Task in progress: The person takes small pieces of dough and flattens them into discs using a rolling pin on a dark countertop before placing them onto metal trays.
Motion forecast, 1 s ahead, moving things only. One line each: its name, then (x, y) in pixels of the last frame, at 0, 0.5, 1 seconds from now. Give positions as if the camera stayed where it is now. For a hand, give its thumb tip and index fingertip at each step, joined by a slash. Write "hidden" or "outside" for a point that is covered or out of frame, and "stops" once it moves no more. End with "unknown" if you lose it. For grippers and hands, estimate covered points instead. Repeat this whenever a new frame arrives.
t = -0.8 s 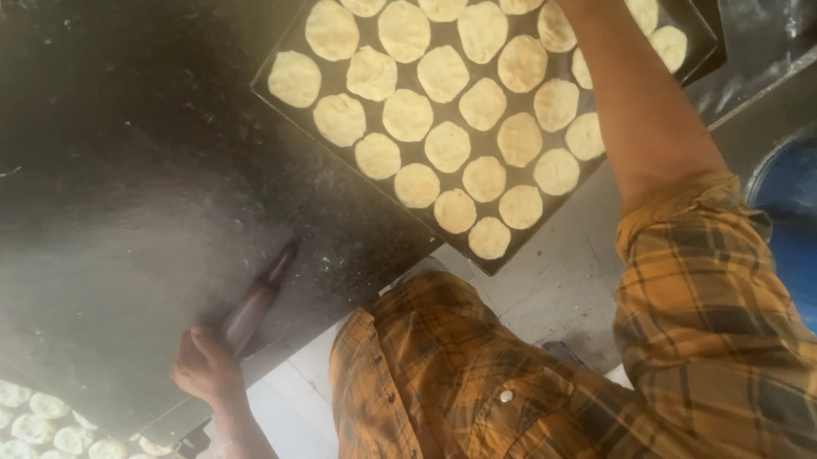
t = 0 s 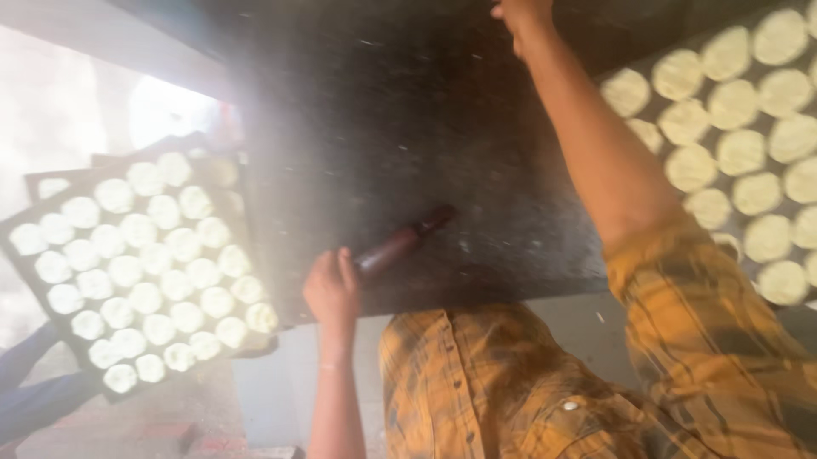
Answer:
dark wooden rolling pin: (391, 250) (380, 248) (353, 248)
small piece of dough: hidden (466, 34) (469, 227)
left hand: (344, 251)/(341, 264) (332, 243)/(328, 259) (308, 248)/(309, 261)

